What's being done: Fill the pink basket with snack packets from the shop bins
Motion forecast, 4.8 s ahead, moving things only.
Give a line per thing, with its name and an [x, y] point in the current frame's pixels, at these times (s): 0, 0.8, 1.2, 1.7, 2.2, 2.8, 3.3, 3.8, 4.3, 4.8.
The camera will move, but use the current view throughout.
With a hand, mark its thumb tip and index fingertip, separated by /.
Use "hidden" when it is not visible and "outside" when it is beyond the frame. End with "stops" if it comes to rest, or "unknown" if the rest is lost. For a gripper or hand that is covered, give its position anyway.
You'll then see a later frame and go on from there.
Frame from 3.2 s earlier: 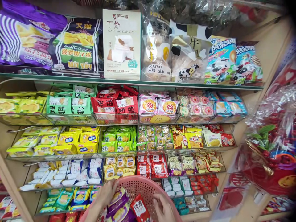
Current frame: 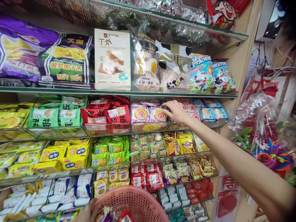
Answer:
pink plastic basket: [129, 207] [131, 215] outside outside outside outside outside stops
pink round-cracker packet: [159, 115] [159, 115] [161, 116] [167, 115] [163, 136] outside outside outside outside outside
left hand: [97, 206]/[96, 200] [97, 205]/[97, 201] [97, 206]/[95, 204] [102, 204]/[99, 204] [109, 201]/[106, 200] [118, 200]/[113, 198] [122, 200]/[116, 196] stops
right hand: [163, 110]/[161, 107] [159, 116]/[160, 110] [163, 119]/[163, 114] [169, 118]/[172, 113] [167, 140]/[168, 132] outside outside outside outside outside

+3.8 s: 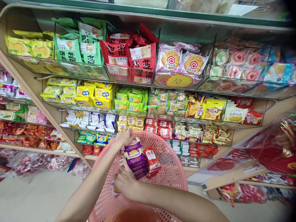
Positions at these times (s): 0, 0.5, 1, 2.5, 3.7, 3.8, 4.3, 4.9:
pink plastic basket: [140, 180] [138, 180] [139, 180] [139, 180] [140, 182] [140, 182] [141, 165] [140, 148]
right hand: [117, 182]/[119, 180] [120, 179]/[119, 173] [116, 183]/[112, 174] [115, 182]/[109, 173] [117, 185]/[108, 171] [117, 185]/[108, 171] [113, 184]/[109, 172] [150, 128]/[141, 119]

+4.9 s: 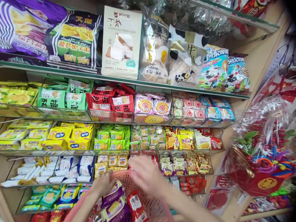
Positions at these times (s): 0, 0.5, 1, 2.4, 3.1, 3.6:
pink plastic basket: [125, 200] [123, 196] [121, 198] outside outside outside
pink round-cracker packet: [155, 96] [155, 96] [156, 97] outside outside outside
left hand: [115, 178]/[113, 173] [111, 178]/[109, 175] [109, 180]/[107, 175] [118, 171]/[112, 177] [118, 174]/[112, 179] [119, 173]/[112, 178]
right hand: [133, 174]/[124, 164] [164, 94]/[165, 97] [161, 96]/[161, 97] outside outside outside

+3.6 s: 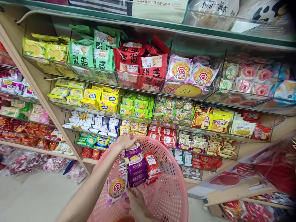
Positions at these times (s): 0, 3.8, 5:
pink plastic basket: [141, 184] [138, 187] [136, 191]
left hand: [139, 135]/[133, 138] [145, 138]/[140, 140] [141, 138]/[137, 141]
right hand: [124, 187]/[125, 191] [182, 219]/[175, 203] [153, 214]/[148, 196]

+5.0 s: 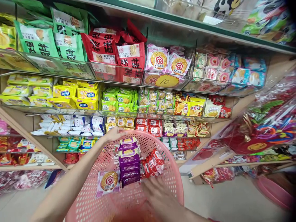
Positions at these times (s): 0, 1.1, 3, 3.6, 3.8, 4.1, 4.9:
stack of red snack packets: [151, 165] [149, 166] [143, 164] [143, 166] [143, 166] [144, 167] [149, 170]
left hand: [129, 133]/[125, 137] [126, 133]/[122, 137] [120, 134]/[119, 137] [122, 133]/[120, 136] [123, 134]/[121, 136] [124, 133]/[121, 136] [127, 134]/[123, 137]
right hand: [147, 199]/[141, 185] [160, 166]/[158, 157] [148, 161]/[147, 164] [145, 165]/[147, 169] [146, 165]/[149, 167] [148, 169]/[147, 165] [151, 166]/[149, 164]

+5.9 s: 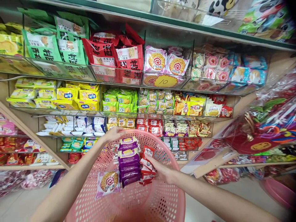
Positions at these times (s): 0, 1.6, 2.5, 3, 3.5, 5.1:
pink plastic basket: [129, 184] [130, 180] [130, 179] [130, 179] [129, 178] [128, 176]
red snack packet with white label: hidden [145, 155] [145, 156] [145, 156] [162, 156] hidden
right hand: [146, 154]/[140, 158] [154, 145]/[150, 144] [146, 144]/[146, 148] [151, 143]/[150, 146] [162, 143]/[165, 146] unknown

